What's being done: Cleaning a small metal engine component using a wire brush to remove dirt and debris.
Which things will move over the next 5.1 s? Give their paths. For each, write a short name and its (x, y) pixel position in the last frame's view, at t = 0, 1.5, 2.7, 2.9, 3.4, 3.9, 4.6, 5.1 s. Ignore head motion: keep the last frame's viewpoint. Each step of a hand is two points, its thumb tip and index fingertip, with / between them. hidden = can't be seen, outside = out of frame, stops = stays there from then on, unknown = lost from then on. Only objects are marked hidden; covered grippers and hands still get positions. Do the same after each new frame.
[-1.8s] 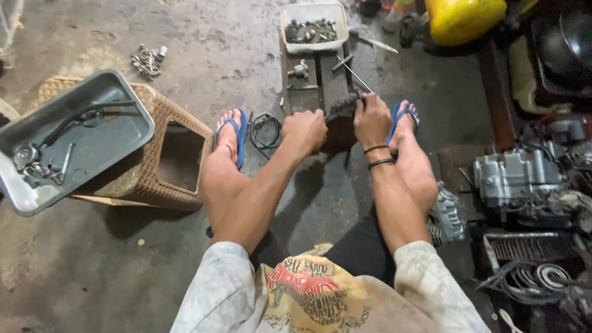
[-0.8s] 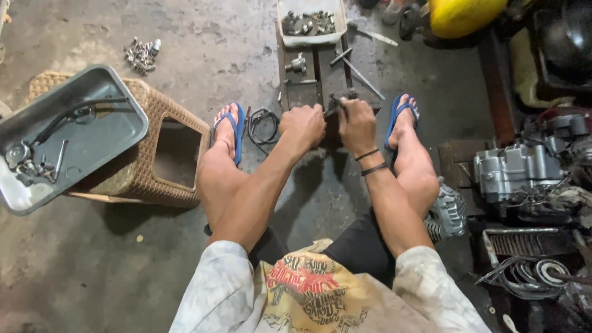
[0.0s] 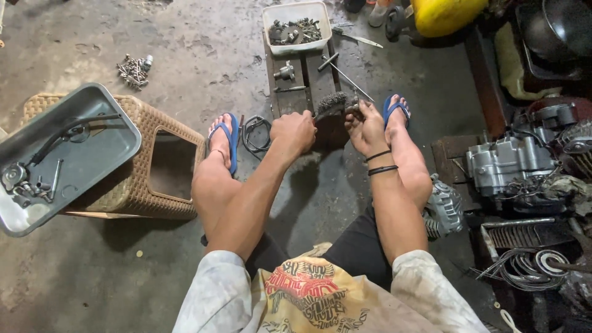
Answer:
small metal engine component: (354, 107) (344, 106) (334, 101) (334, 101) (334, 98) (345, 92) (351, 92) (346, 95)
right hand: (363, 101)/(362, 103) (352, 106)/(352, 104) (333, 105)/(335, 96) (333, 107)/(335, 100) (334, 103)/(336, 100) (347, 98)/(348, 95) (349, 98)/(351, 93) (347, 102)/(347, 97)

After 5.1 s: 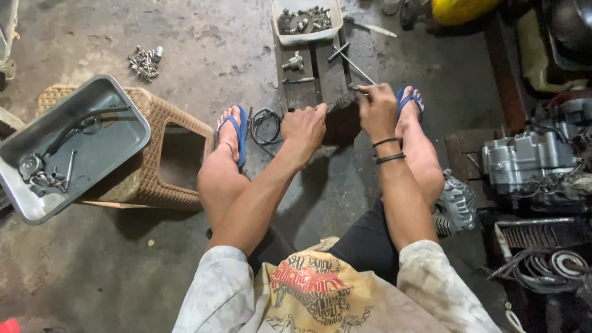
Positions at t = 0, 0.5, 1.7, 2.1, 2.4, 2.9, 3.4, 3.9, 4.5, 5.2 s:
small metal engine component: (357, 89) (354, 90) (366, 90) (346, 102) (345, 98) (367, 89) (344, 98) (371, 88) (369, 89) (362, 88)
right hand: (357, 96)/(358, 91) (354, 96)/(355, 91) (363, 95)/(364, 91) (344, 107)/(346, 105) (348, 105)/(349, 102) (364, 95)/(367, 92) (343, 105)/(346, 101) (369, 93)/(372, 90) (365, 95)/(367, 93) (359, 94)/(361, 90)

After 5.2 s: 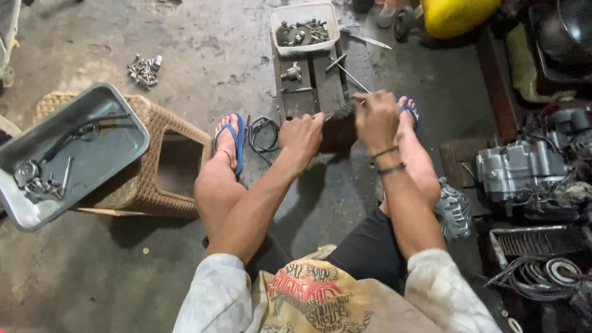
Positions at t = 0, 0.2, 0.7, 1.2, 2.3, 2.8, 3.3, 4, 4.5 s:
small metal engine component: (357, 98) (366, 98) (375, 97) (372, 109) (372, 111) (372, 109) (371, 109) (358, 105) (352, 104)
right hand: (354, 103)/(356, 100) (364, 104)/(366, 102) (373, 100)/(376, 97) (381, 104)/(378, 107) (381, 106)/(378, 106) (381, 107)/(376, 106) (378, 110)/(375, 108) (351, 114)/(358, 102) (346, 113)/(351, 104)

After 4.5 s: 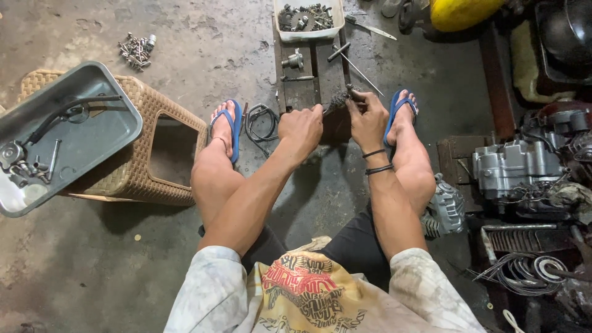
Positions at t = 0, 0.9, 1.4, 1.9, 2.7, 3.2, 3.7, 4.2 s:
small metal engine component: (353, 93) (356, 92) (371, 93) (358, 104) (353, 105) (353, 96) (342, 98) (352, 92)
right hand: (347, 103)/(352, 94) (350, 96)/(357, 91) (373, 96)/(373, 88) (363, 99)/(362, 102) (358, 100)/(358, 97) (349, 102)/(355, 93) (338, 103)/(343, 94) (347, 95)/(354, 87)

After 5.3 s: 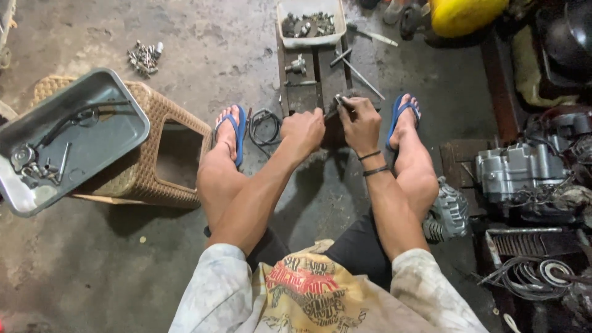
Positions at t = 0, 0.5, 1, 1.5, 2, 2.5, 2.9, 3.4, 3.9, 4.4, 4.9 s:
small metal engine component: (342, 102) (342, 101) (341, 100) (355, 96) (345, 100) (360, 91) (347, 97) (358, 92) (364, 92) (356, 94) (350, 100)
right hand: (340, 105)/(343, 101) (339, 105)/(344, 100) (338, 105)/(341, 101) (351, 99)/(353, 96) (342, 104)/(342, 101) (357, 96)/(359, 95) (343, 102)/(345, 100) (355, 96)/(357, 95) (360, 95)/(362, 92) (352, 98)/(353, 95) (347, 105)/(349, 101)

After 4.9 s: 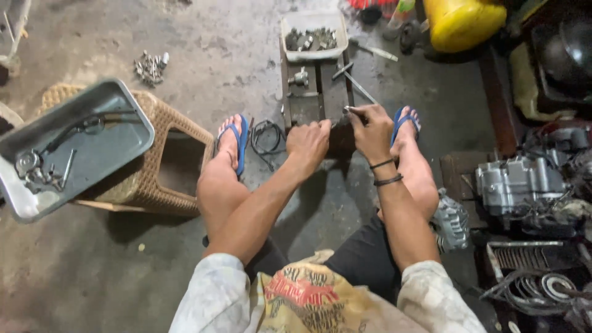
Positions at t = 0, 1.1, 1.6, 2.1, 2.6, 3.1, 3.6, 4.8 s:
small metal engine component: (352, 111) (359, 109) (364, 104) (361, 107) (361, 110) (376, 113) (372, 115) (362, 112)
right hand: (349, 115)/(351, 111) (356, 113)/(360, 112) (359, 107)/(364, 107) (357, 110)/(360, 110) (358, 113)/(361, 113) (384, 106)/(384, 110) (380, 109)/(379, 112) (366, 115)/(373, 110)

